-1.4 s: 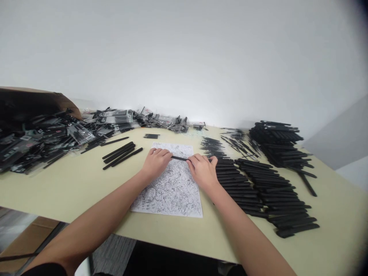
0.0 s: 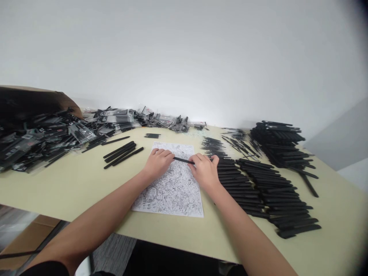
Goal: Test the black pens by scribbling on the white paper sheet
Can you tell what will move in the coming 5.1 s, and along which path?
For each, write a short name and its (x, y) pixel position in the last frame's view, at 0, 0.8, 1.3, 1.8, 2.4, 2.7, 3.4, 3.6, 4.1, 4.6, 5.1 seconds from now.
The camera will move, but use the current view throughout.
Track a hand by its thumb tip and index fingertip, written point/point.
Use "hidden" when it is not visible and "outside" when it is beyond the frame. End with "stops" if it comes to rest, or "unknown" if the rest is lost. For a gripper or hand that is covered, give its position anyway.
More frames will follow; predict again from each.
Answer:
black pen barrel: (183, 160) (184, 160) (182, 158) (183, 159) (185, 160) (185, 159) (191, 156) (192, 153) (188, 155) stops
thin pen refill: hidden hidden hidden hidden hidden hidden (173, 155) (166, 150) (151, 137) (149, 134) (148, 132)
left hand: (173, 159)/(173, 159) (172, 159)/(173, 159) (168, 159)/(172, 157) (172, 159)/(173, 159) (170, 161)/(171, 160) (172, 162)/(172, 161) (167, 156)/(169, 154) (161, 152)/(163, 150) (144, 139)/(147, 138) (147, 132)/(149, 133) (141, 129)/(145, 130)
right hand: (191, 161)/(190, 163) (192, 160)/(190, 162) (189, 160)/(188, 161) (191, 160)/(189, 159) (199, 159)/(193, 161) (199, 158)/(194, 161) (203, 156)/(197, 158) (203, 155)/(198, 157) (199, 158)/(193, 158) stops

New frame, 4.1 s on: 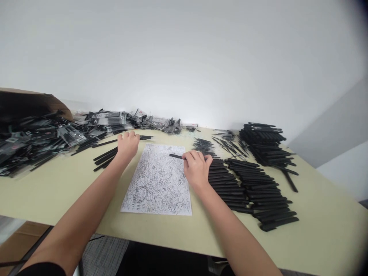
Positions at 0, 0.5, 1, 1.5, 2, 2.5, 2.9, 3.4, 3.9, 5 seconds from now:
black pen barrel: (178, 156) (174, 155) (173, 155) (172, 156) (174, 159) (174, 162) (170, 162) stops
black pen front section: hidden hidden hidden hidden hidden (171, 157) (171, 161) (170, 161) (171, 161) (162, 152)
thin pen refill: (143, 139) (141, 137) (140, 134) (134, 137) (138, 137) hidden hidden hidden hidden hidden
left hand: (136, 141)/(139, 140) (139, 134)/(141, 135) (133, 132)/(137, 132) (129, 137)/(130, 136) (135, 137)/(134, 136) (169, 159)/(169, 160) (168, 162)/(170, 162) (168, 163)/(170, 162) (168, 163)/(169, 162) (166, 152)/(166, 156)
right hand: (189, 158)/(183, 159) (189, 159)/(183, 160) (190, 160)/(183, 161) (188, 160)/(183, 161) (186, 163)/(182, 162) (182, 166)/(182, 165) (196, 158)/(193, 158) (213, 155)/(205, 147) (209, 151)/(206, 150) (171, 165)/(174, 164)

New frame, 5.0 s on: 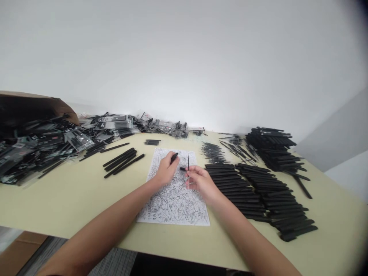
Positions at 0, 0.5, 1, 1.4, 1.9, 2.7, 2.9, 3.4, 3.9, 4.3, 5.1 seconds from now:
black pen front section: (174, 157) (175, 162) (178, 171) (178, 171) (180, 164) (180, 164) (180, 163) (179, 160) (177, 162) (177, 162) (179, 166)
thin pen refill: (188, 167) (180, 183) (182, 180) (182, 178) (183, 176) (184, 176) (184, 176) (188, 167) (189, 174) stops
left hand: (178, 158)/(178, 161) (185, 164)/(184, 168) (185, 170)/(185, 175) (185, 170)/(183, 174) (185, 171)/(184, 174) (186, 171)/(185, 174) (186, 171)/(185, 174) (188, 161)/(186, 167) (180, 163)/(180, 166) (179, 162)/(180, 165) (181, 168)/(177, 167)
right hand: (185, 172)/(187, 170) (175, 180)/(180, 181) (175, 178)/(176, 186) (177, 177)/(180, 186) (177, 174)/(182, 185) (177, 174)/(183, 185) (178, 175)/(182, 184) (184, 174)/(181, 180) (189, 177)/(186, 179) (190, 176)/(187, 180) (191, 178)/(188, 176)

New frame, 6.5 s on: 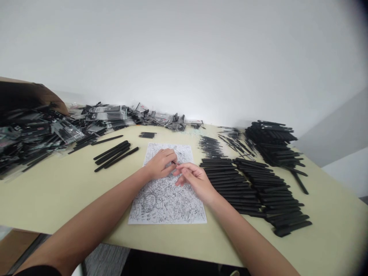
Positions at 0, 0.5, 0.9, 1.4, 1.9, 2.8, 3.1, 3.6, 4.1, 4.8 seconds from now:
black pen barrel: hidden (184, 167) (186, 164) (189, 159) (188, 158) (185, 158) (186, 157) (189, 151) (191, 152) (193, 154)
black pen front section: (173, 162) hidden hidden hidden hidden (175, 154) (176, 155) (175, 151) (177, 152) (178, 153)
left hand: (176, 164)/(174, 166) (172, 152)/(170, 155) (171, 152)/(167, 154) (170, 152)/(166, 154) (171, 153)/(167, 154) (174, 156)/(178, 155) (176, 156)/(179, 155) (174, 153)/(176, 150) (175, 154)/(178, 152) (176, 156)/(179, 154)
right hand: (181, 169)/(176, 169) (187, 167)/(183, 166) (192, 167)/(190, 166) (195, 164)/(193, 161) (194, 163)/(192, 160) (195, 162)/(191, 159) (195, 161)/(192, 157) (200, 156)/(202, 150) (202, 156)/(202, 153) (203, 156)/(203, 153)

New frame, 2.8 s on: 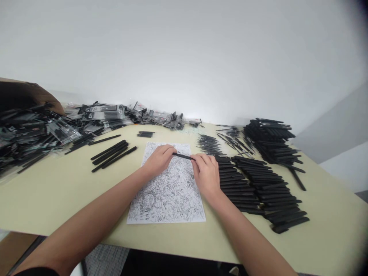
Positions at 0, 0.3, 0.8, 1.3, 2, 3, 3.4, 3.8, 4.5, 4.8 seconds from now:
black pen barrel: (183, 156) (185, 156) (188, 150) (189, 151) (191, 152) (189, 154) stops
right hand: (193, 160)/(189, 157) (193, 159)/(191, 156) (198, 155)/(201, 149) (200, 155)/(201, 151) (202, 154)/(202, 151) (201, 155)/(200, 159) (200, 154)/(199, 166) (198, 155)/(197, 161) (198, 156)/(196, 156) (199, 157)/(196, 154)

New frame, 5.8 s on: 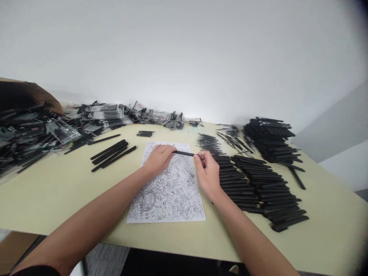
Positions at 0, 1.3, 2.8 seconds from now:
black pen barrel: (185, 153) (184, 156) (171, 134)
black pen front section: (174, 152) (175, 152) (167, 144)
left hand: (174, 154)/(177, 152) (174, 154)/(176, 152) (169, 150)/(173, 145)
right hand: (196, 156)/(196, 159) (193, 157)/(197, 167) (200, 156)/(201, 153)

